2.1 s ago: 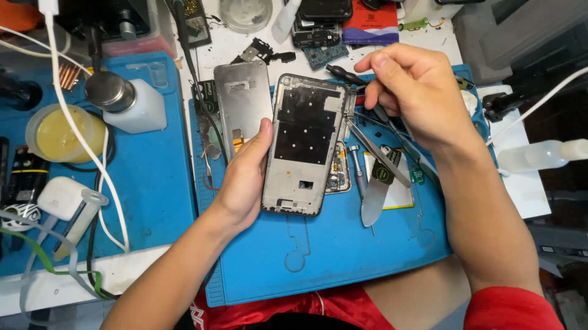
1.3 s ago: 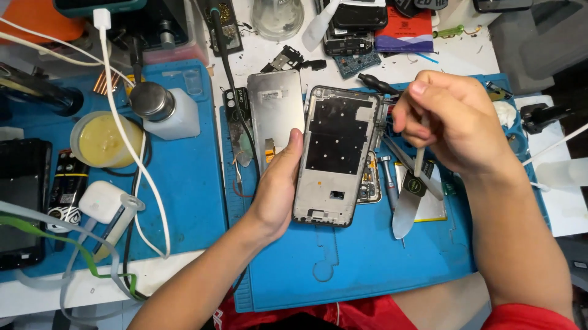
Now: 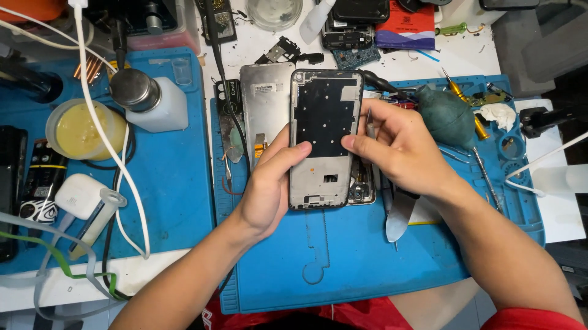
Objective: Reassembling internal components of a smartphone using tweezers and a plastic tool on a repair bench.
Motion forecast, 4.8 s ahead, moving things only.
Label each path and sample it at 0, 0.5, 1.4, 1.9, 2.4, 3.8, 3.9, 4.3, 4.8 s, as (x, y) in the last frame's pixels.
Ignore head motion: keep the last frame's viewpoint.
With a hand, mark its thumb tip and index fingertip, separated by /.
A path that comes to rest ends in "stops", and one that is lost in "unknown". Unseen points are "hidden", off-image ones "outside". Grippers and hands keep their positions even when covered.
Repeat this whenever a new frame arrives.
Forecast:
gray and black phone midframe: (324, 139) (324, 143) (334, 128) (337, 124) (338, 124) stops
white-handled craft knife: (372, 147) (379, 149) (382, 162) (387, 160) stops
left hand: (306, 145)/(326, 113) (289, 130)/(324, 117) (304, 133)/(334, 114) (309, 137)/(337, 112) (310, 137)/(337, 112) (314, 141)/(341, 119) (314, 142)/(341, 117) (312, 139)/(336, 114) (314, 140)/(340, 117)
right hand: (344, 139)/(340, 127) (364, 136)/(343, 112) (336, 164)/(327, 150) (336, 165)/(331, 155) (336, 165)/(330, 154) (335, 171)/(331, 159) (333, 171)/(331, 160) (334, 170)/(330, 159) (335, 164)/(330, 154)

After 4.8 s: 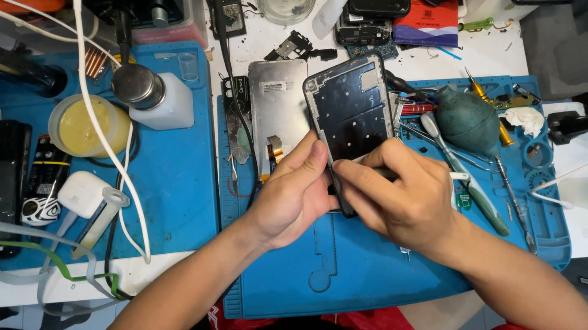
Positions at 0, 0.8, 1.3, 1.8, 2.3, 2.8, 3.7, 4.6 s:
gray and black phone midframe: (352, 131) (350, 127) (355, 123) (352, 123) (345, 116) (355, 140) (372, 164) (370, 158)
white-handled craft knife: (401, 171) (399, 165) (386, 180) (388, 175) (472, 122) (434, 116) (438, 134) (440, 140)
left hand: (323, 144)/(352, 119) (320, 140)/(350, 114) (328, 150)/(343, 140) (324, 148)/(347, 122) (319, 142)/(322, 150) (321, 140)/(349, 117) (341, 157)/(365, 141) (335, 154)/(330, 140)
right hand: (344, 170)/(339, 159) (349, 168)/(343, 155) (343, 169)/(342, 161) (345, 166)/(351, 163) (455, 96)/(446, 117) (426, 99)/(411, 69) (405, 124)/(408, 88) (409, 128)/(414, 92)

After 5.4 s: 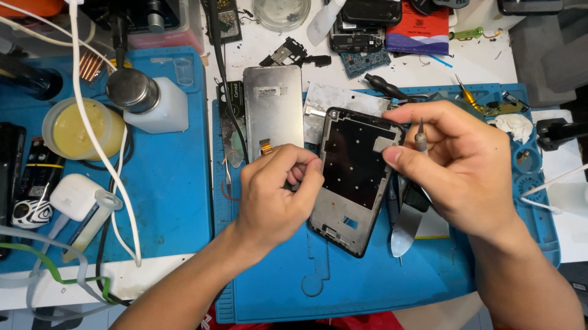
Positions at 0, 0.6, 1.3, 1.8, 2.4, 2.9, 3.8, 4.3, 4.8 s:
white-handled craft knife: (423, 165) (425, 156) (425, 142) (401, 172) (451, 201) (416, 196) (418, 190) (423, 187) (417, 191)
left hand: (315, 162)/(316, 173) (314, 174)/(310, 184) (346, 194)/(356, 135) (349, 202)/(356, 130) (343, 195)/(350, 124) (346, 202)/(348, 134) (349, 197)/(374, 151) (351, 197)/(369, 148) (350, 196)/(374, 153)
right hand: (387, 150)/(389, 118) (392, 141)/(391, 115) (398, 126)/(395, 97) (367, 162)/(356, 144) (432, 164)/(403, 153) (390, 191)/(375, 155) (382, 179)/(374, 154) (391, 176)/(383, 151) (383, 180)/(375, 156)

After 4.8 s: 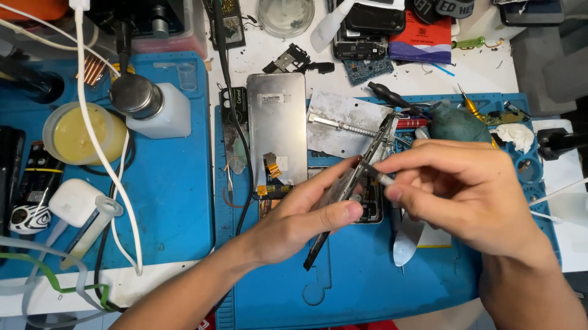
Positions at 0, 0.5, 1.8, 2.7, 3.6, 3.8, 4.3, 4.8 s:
gray and black phone midframe: (351, 188) (353, 189) (347, 186) (357, 183) (348, 175) (345, 175) (350, 172) (349, 171)
white-handled craft knife: (423, 202) (425, 205) (407, 208) (413, 223) (384, 231) (380, 230) (361, 235) (362, 233)
left hand: (357, 206)/(379, 162) (359, 210)/(356, 150) (325, 178)/(368, 197) (352, 206)/(350, 144) (318, 151)/(375, 202) (317, 146)/(374, 195) (322, 155)/(359, 179) (321, 154)/(355, 184)
right hand: (389, 190)/(381, 165) (390, 198)/(379, 172) (373, 199)/(365, 176) (378, 217)/(365, 196) (353, 221)/(342, 198) (347, 219)/(336, 197) (332, 229)/(320, 203) (332, 226)/(322, 201)

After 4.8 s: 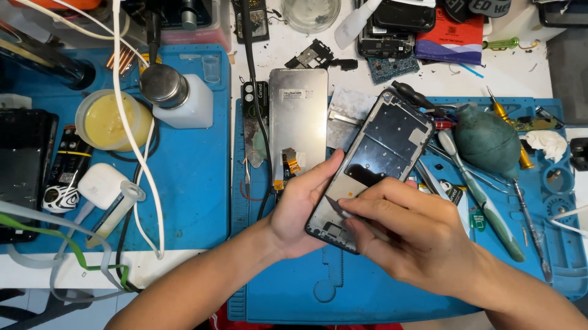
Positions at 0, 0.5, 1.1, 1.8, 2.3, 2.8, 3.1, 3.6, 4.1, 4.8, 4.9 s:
gray and black phone midframe: (371, 171) (369, 163) (367, 159) (369, 163) (385, 183) (367, 162) (373, 177) (402, 125) (415, 152) (428, 172) (428, 172)
white-handled craft knife: (381, 234) (375, 239) (370, 254) (367, 254) (378, 258) (460, 142) (472, 153) (511, 122) (442, 192) (426, 186) (426, 186)
left hand: (343, 152)/(376, 184) (340, 144)/(403, 172) (331, 137)/(394, 150) (339, 139)/(401, 160) (365, 162)/(343, 213) (336, 139)/(400, 151) (349, 150)/(410, 170) (303, 127)/(340, 92) (334, 147)/(370, 122) (350, 157)/(389, 139) (349, 157)/(388, 139)
right hand: (351, 225)/(343, 199) (346, 233)/(332, 211) (337, 240)/(324, 219) (335, 246)/(322, 228) (349, 260)/(329, 241) (453, 125)/(449, 109) (426, 135)/(436, 115) (481, 100)/(501, 91) (405, 167)/(395, 148) (378, 174)/(370, 167) (376, 175)/(369, 166)

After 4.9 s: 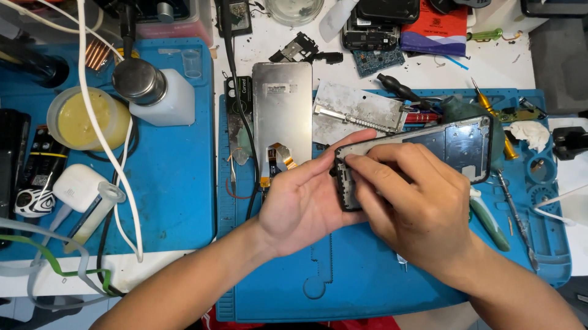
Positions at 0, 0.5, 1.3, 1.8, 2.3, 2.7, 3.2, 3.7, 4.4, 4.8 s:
gray and black phone midframe: (413, 163) (413, 163) (416, 166) (416, 169) (417, 170) (416, 169) (417, 165) (414, 161) (406, 146) (405, 147)
left hand: (334, 150)/(373, 131) (336, 152)/(375, 132) (338, 155)/(378, 136) (337, 154)/(378, 137) (337, 156)/(378, 139) (334, 154)/(375, 137) (334, 152)/(373, 135) (331, 149)/(370, 130) (321, 139)/(360, 116) (321, 141)/(358, 117)
right hand: (361, 168)/(353, 158) (359, 165)/(351, 157) (361, 164)/(356, 163) (359, 173)/(354, 174) (359, 175)/(354, 177) (355, 179)/(354, 179) (349, 185)/(352, 183) (350, 186)/(348, 184) (342, 197)/(345, 189) (340, 200)/(343, 188)

